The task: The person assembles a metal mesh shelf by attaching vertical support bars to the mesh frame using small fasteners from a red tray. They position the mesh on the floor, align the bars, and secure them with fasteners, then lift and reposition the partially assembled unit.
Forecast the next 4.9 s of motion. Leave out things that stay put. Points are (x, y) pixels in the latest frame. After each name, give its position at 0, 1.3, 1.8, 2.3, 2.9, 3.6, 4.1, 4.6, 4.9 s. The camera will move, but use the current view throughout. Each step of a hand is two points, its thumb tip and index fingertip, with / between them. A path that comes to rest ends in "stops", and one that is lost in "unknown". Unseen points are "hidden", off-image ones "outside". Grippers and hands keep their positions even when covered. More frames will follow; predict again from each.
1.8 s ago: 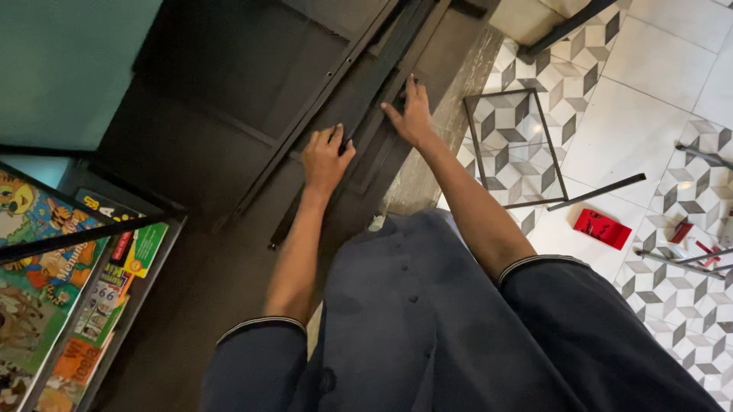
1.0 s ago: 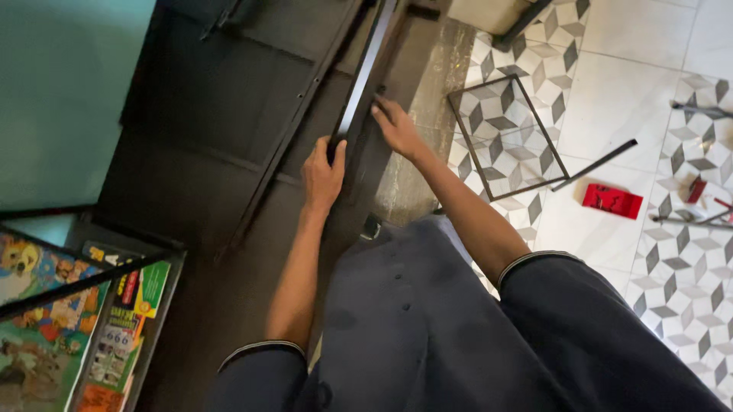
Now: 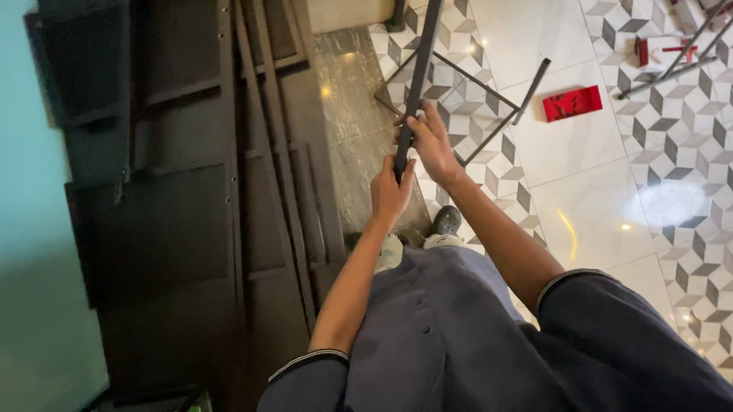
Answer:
black metal support bar: (419, 74) (447, 65) (454, 78) (444, 62) (416, 51) (428, 91) (384, 80) (372, 84) (364, 91)
black mesh shelf with one leg: (447, 109) (447, 109) (447, 109) (447, 109) (447, 109) (447, 109) (385, 82) (380, 95) (381, 96)
left hand: (413, 161)/(401, 166) (476, 155)/(460, 157) (477, 162)/(464, 162) (487, 141)/(476, 144) (453, 112)/(447, 115) (438, 132)/(430, 128) (412, 137)/(407, 139) (401, 133)/(394, 136) (397, 141)/(390, 146)
right hand: (411, 120)/(410, 103) (462, 125)/(456, 109) (464, 131)/(455, 117) (467, 121)/(455, 106) (439, 93)/(427, 80) (435, 108)/(427, 84) (417, 126)/(412, 129) (415, 143)/(421, 140) (430, 129)/(434, 124)

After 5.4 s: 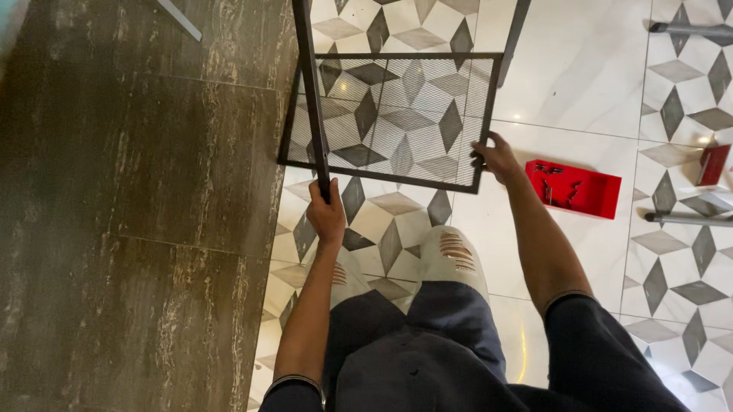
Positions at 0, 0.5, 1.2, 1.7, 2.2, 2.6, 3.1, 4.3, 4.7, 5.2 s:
black metal support bar: (312, 92) (314, 93) (303, 103) (323, 107) (328, 105) (330, 99) (390, 81) (456, 149) (388, 132) (414, 134)
black mesh shelf with one leg: (392, 118) (388, 115) (407, 122) (419, 110) (419, 124) (439, 127) (452, 116) (453, 138) (459, 163) (437, 157)
left hand: (335, 182)/(327, 184) (337, 186)/(329, 187) (330, 189)/(322, 190) (342, 195)/(336, 196) (351, 198)/(345, 197) (353, 198)/(346, 197) (378, 197)/(365, 186) (392, 266)/(378, 248) (366, 246)/(345, 233) (358, 259)/(340, 248)
right hand: (474, 146)/(480, 137) (484, 143)/(498, 134) (428, 174)/(424, 176) (462, 144)/(460, 148) (411, 195)/(400, 195) (442, 197)/(440, 197) (476, 186)/(468, 188) (517, 186)/(514, 178) (524, 220)/(516, 210) (501, 205)/(502, 202)

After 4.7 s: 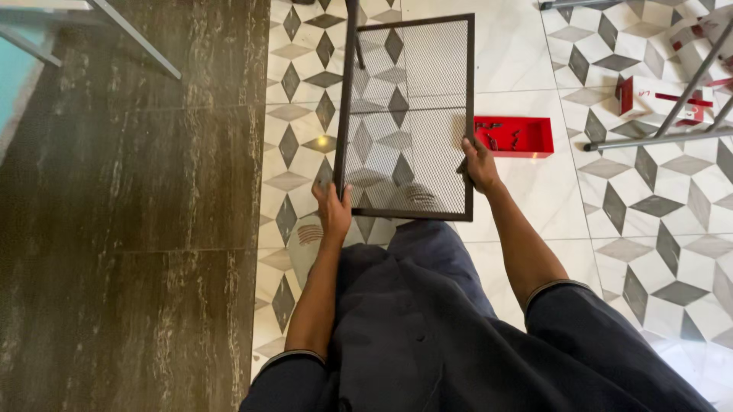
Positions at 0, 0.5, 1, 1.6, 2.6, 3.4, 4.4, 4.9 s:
black metal support bar: (347, 92) (367, 93) (387, 102) (409, 104) (441, 103) (471, 120) (447, 96) (452, 94)
black mesh shelf with one leg: (408, 114) (394, 119) (375, 122) (388, 125) (394, 121) (392, 118) (350, 85) (351, 85)
left hand: (349, 187)/(332, 182) (346, 199)/(330, 195) (369, 177)/(353, 164) (401, 166)/(391, 158) (417, 166)/(411, 159) (404, 200)/(412, 177) (381, 160)/(377, 135) (402, 158)/(403, 156)
right hand: (465, 140)/(460, 141) (449, 142)/(453, 145) (432, 141)/(437, 140) (456, 140)/(459, 141) (424, 123)/(422, 115) (461, 126)/(460, 123) (434, 115)/(437, 112) (438, 121)/(443, 115)

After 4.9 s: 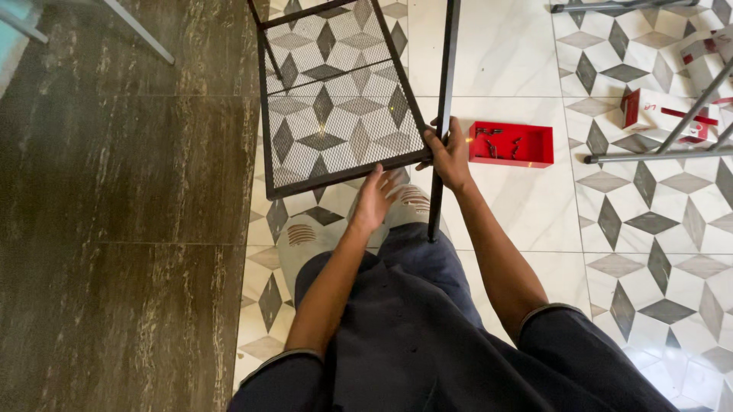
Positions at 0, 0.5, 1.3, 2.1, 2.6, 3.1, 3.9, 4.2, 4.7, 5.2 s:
black metal support bar: (444, 103) (449, 102) (428, 97) (412, 105) (412, 113) (424, 107) (406, 106) (400, 100) stops
black mesh shelf with one leg: (334, 89) (330, 87) (316, 99) (288, 120) (285, 120) (285, 114) (279, 115) (277, 115) (287, 124) (288, 130)
left hand: (388, 170)/(390, 165) (379, 145)/(389, 137) (366, 160)/(374, 153) (358, 166)/(362, 149) (353, 165)/(360, 166) (347, 155)/(355, 153) (344, 160)/(349, 155) (342, 157)/(349, 146) (358, 166)/(364, 150) (358, 168)/(367, 153)
right hand: (428, 132)/(434, 125) (434, 133)/(433, 129) (409, 137)/(408, 129) (398, 146)/(395, 131) (392, 167)/(395, 145) (385, 160)/(387, 140) (385, 156)/(388, 143) (381, 158)/(385, 143) (391, 163)/(399, 150) (390, 169)/(399, 156)

